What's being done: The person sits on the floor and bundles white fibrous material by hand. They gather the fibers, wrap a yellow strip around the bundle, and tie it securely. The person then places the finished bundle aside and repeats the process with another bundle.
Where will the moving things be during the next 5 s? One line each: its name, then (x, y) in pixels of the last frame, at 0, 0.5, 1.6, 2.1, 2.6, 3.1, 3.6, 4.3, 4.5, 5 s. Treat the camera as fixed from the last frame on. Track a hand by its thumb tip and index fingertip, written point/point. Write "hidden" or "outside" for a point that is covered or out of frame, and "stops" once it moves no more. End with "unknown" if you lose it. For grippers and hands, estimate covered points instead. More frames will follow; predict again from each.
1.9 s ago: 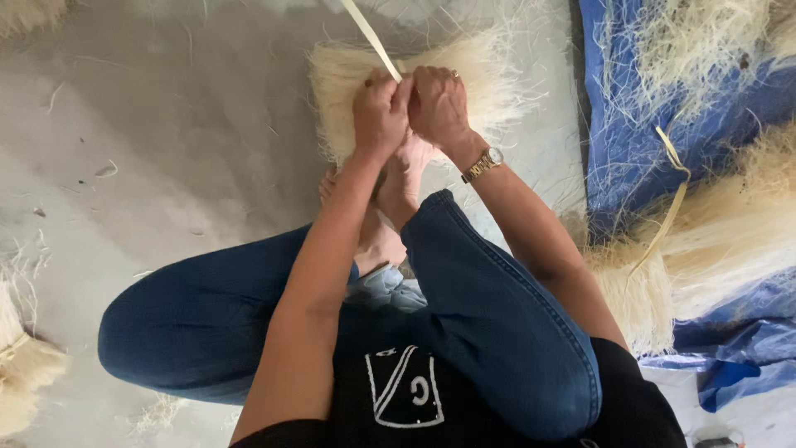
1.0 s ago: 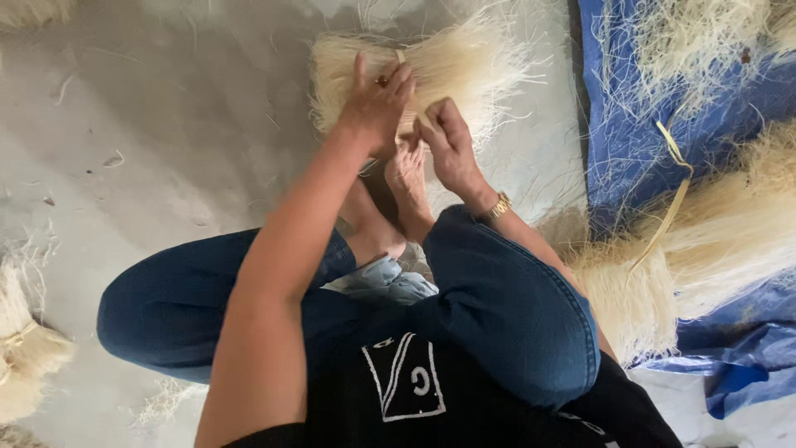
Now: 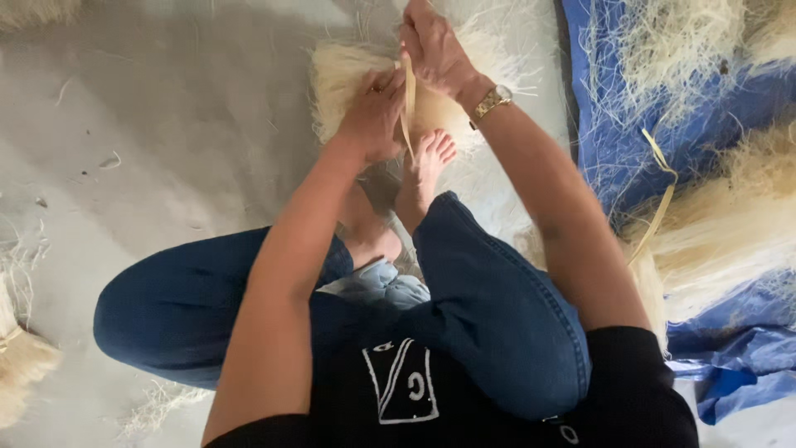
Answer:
bundle of white fibers: (408, 93) (412, 117) (410, 112) (410, 103) (410, 103) (410, 103) (410, 101) (411, 85) stops
yellow binding strip: (408, 93) (404, 98) (416, 80) (429, 71) (412, 64) (415, 75) (418, 101) (415, 95) (412, 93) (409, 83)
left hand: (402, 139)/(412, 75) (415, 98)/(390, 124) (418, 91)/(407, 117) (422, 104)/(406, 120) (414, 95)/(402, 114) (402, 113)/(415, 113) (416, 84)/(410, 101) (406, 68)/(405, 72) (394, 87)/(399, 72) (417, 119)/(419, 118)
right hand: (398, 20)/(403, 34) (412, 54)/(411, 53) (406, 48)/(410, 24) (388, 57)/(393, 49) (408, 41)/(409, 50) (431, 85)/(415, 85) (438, 98)/(423, 110) (446, 91)/(438, 104) (442, 74)/(429, 91) (363, 5)/(371, 21)

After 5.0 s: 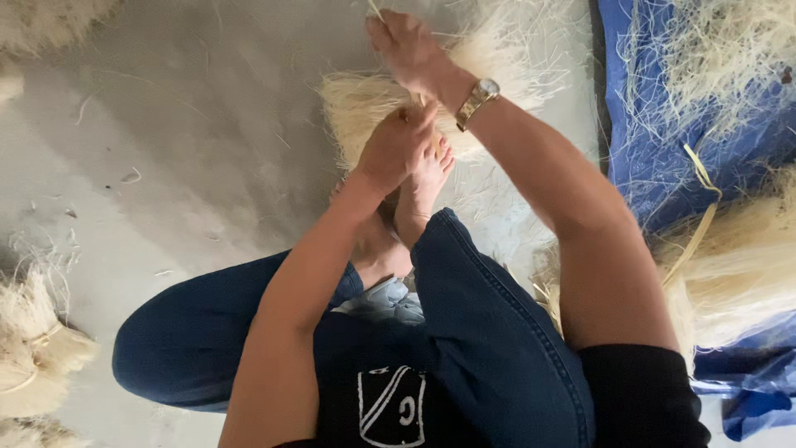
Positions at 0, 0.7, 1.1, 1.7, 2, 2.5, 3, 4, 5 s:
bundle of white fibers: (420, 102) (424, 106) (429, 104) (426, 101) (430, 99) (426, 102) (430, 99) (438, 106) (454, 81)
yellow binding strip: (420, 100) (375, 100) (436, 80) (421, 93) (435, 109) (432, 112) (433, 117) (438, 133) (456, 102)
left hand: (428, 136)/(431, 134) (409, 96)/(418, 105) (423, 93)/(425, 78) (421, 123)/(436, 119) (429, 115)/(433, 105) (418, 111)/(419, 120) (430, 103)/(431, 113) (430, 99)/(440, 102) (451, 77)/(451, 85)
right hand: (369, 20)/(379, 32) (423, 56)/(428, 32) (401, 127)/(394, 130) (437, 55)/(435, 86) (424, 67)/(438, 88) (467, 124)/(446, 118) (457, 105)/(447, 102) (441, 135)/(434, 113) (474, 76)/(472, 87)

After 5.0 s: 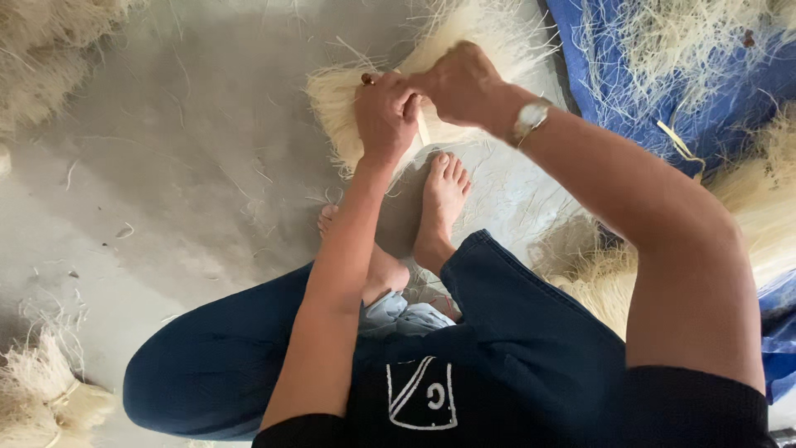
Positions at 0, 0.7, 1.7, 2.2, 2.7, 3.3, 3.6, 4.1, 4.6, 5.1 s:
bundle of white fibers: (417, 100) (417, 99) (418, 108) (418, 108) (419, 111) (421, 110) (433, 114) (456, 119) (458, 117) (450, 115)
yellow binding strip: (422, 118) (421, 118) (422, 125) (426, 125) (422, 126) (426, 120) (435, 121) (449, 121) (463, 132) (446, 124)
left hand: (413, 96)/(414, 103) (412, 102)/(411, 113) (418, 110)/(416, 120) (423, 112)/(420, 115) (409, 105)/(411, 122) (423, 114)/(429, 117) (427, 144)/(410, 67) (441, 124)/(428, 91) (453, 103)/(451, 113) (445, 130)/(429, 97)
right hand: (435, 91)/(435, 102) (419, 101)/(434, 115) (424, 102)/(438, 119) (436, 114)/(449, 118) (421, 101)/(434, 112) (441, 123)/(449, 138) (460, 117)/(460, 133) (470, 152)/(485, 160) (455, 103)/(452, 98) (457, 114)/(459, 125)

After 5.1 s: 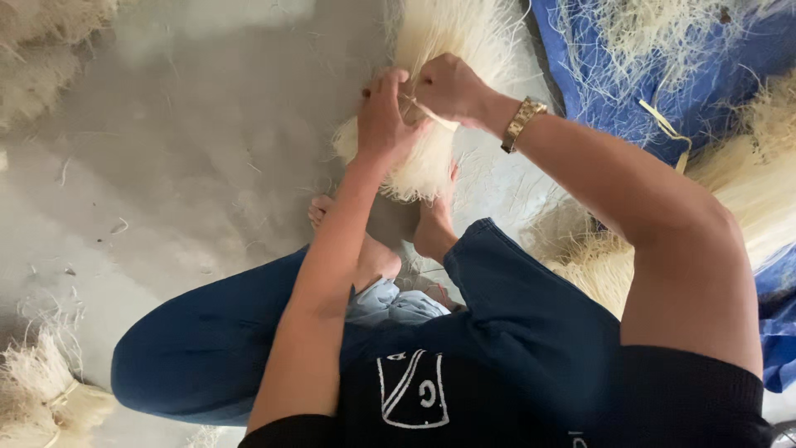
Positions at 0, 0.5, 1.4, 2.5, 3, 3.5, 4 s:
yellow binding strip: (425, 109) (424, 113) (428, 108) (420, 119) (424, 116) (408, 116) (422, 120)
left hand: (425, 117)/(408, 84) (437, 110)/(429, 115) (431, 102)/(422, 110) (414, 106)/(405, 120) (407, 110)/(417, 111) (410, 95)/(411, 97) (397, 110)/(395, 123)
right hand: (435, 98)/(436, 107) (445, 138)/(432, 134) (437, 93)/(446, 109) (428, 150)/(430, 159) (442, 103)/(431, 123) (394, 100)/(411, 107) (418, 108)/(422, 119)

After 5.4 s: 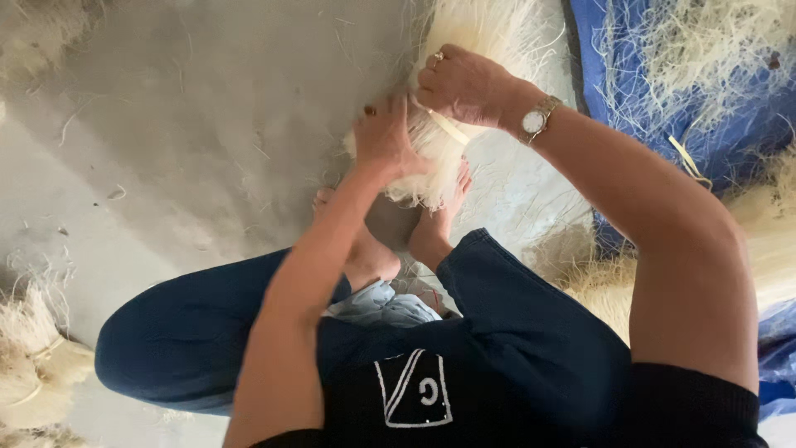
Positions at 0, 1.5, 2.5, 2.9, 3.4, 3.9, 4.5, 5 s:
bundle of white fibers: (442, 102) (417, 97) (417, 106) (419, 106) (415, 105) (412, 108) (400, 116) (398, 120)
yellow binding strip: (443, 122) (412, 110) (424, 119) (416, 113) (417, 100) (413, 104) (400, 124) (408, 112)
left hand: (433, 174)/(401, 95) (404, 87)/(409, 89) (410, 94)/(420, 100) (416, 113)/(412, 111) (411, 113)/(413, 117) (391, 116)/(397, 121) (388, 114)/(391, 114) (392, 115)/(399, 104)
right hand: (435, 90)/(439, 100) (416, 77)/(424, 80) (430, 113)/(436, 101) (416, 96)/(429, 96) (421, 96)/(430, 104) (431, 86)/(437, 98) (399, 108)/(413, 106) (416, 101)/(415, 100)

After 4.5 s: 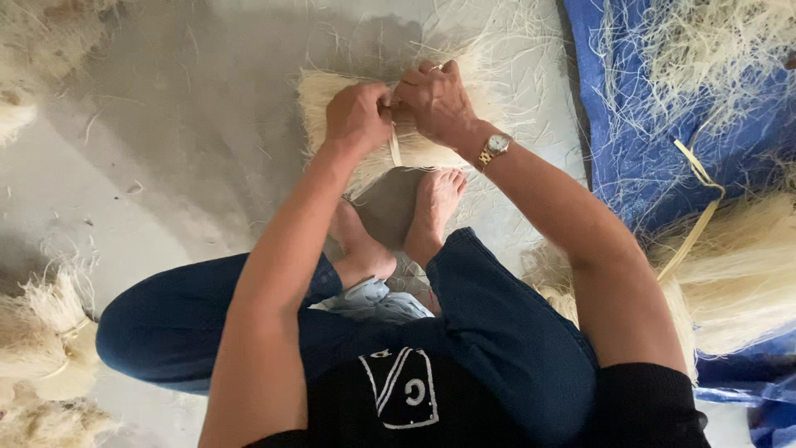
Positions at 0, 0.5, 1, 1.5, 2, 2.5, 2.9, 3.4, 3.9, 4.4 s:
bundle of white fibers: (393, 119) (392, 123) (390, 127) (389, 125) (390, 124) (399, 125) (348, 88) (412, 171) (448, 71) outside
yellow binding strip: (393, 127) (402, 116) (387, 122) (388, 131) (388, 132) (389, 130) (336, 103) (394, 201) (479, 134) outside
left hand: (382, 118)/(384, 118) (388, 118)/(395, 107) (384, 139)/(377, 140) (385, 137)/(384, 134) (386, 144)/(385, 137) (388, 158)/(380, 97) (345, 137)/(292, 46) (386, 148)/(380, 111) (445, 148)/(441, 52) (455, 100)/(481, 18)
right hand: (393, 111)/(405, 109) (407, 105)/(407, 103) (413, 165)/(390, 100) (392, 116)/(396, 120) (403, 117)/(397, 128) (384, 198)/(387, 194) (381, 156)/(411, 84) (469, 232)/(523, 159) (464, 243)/(486, 58) (403, 127)/(505, 16)

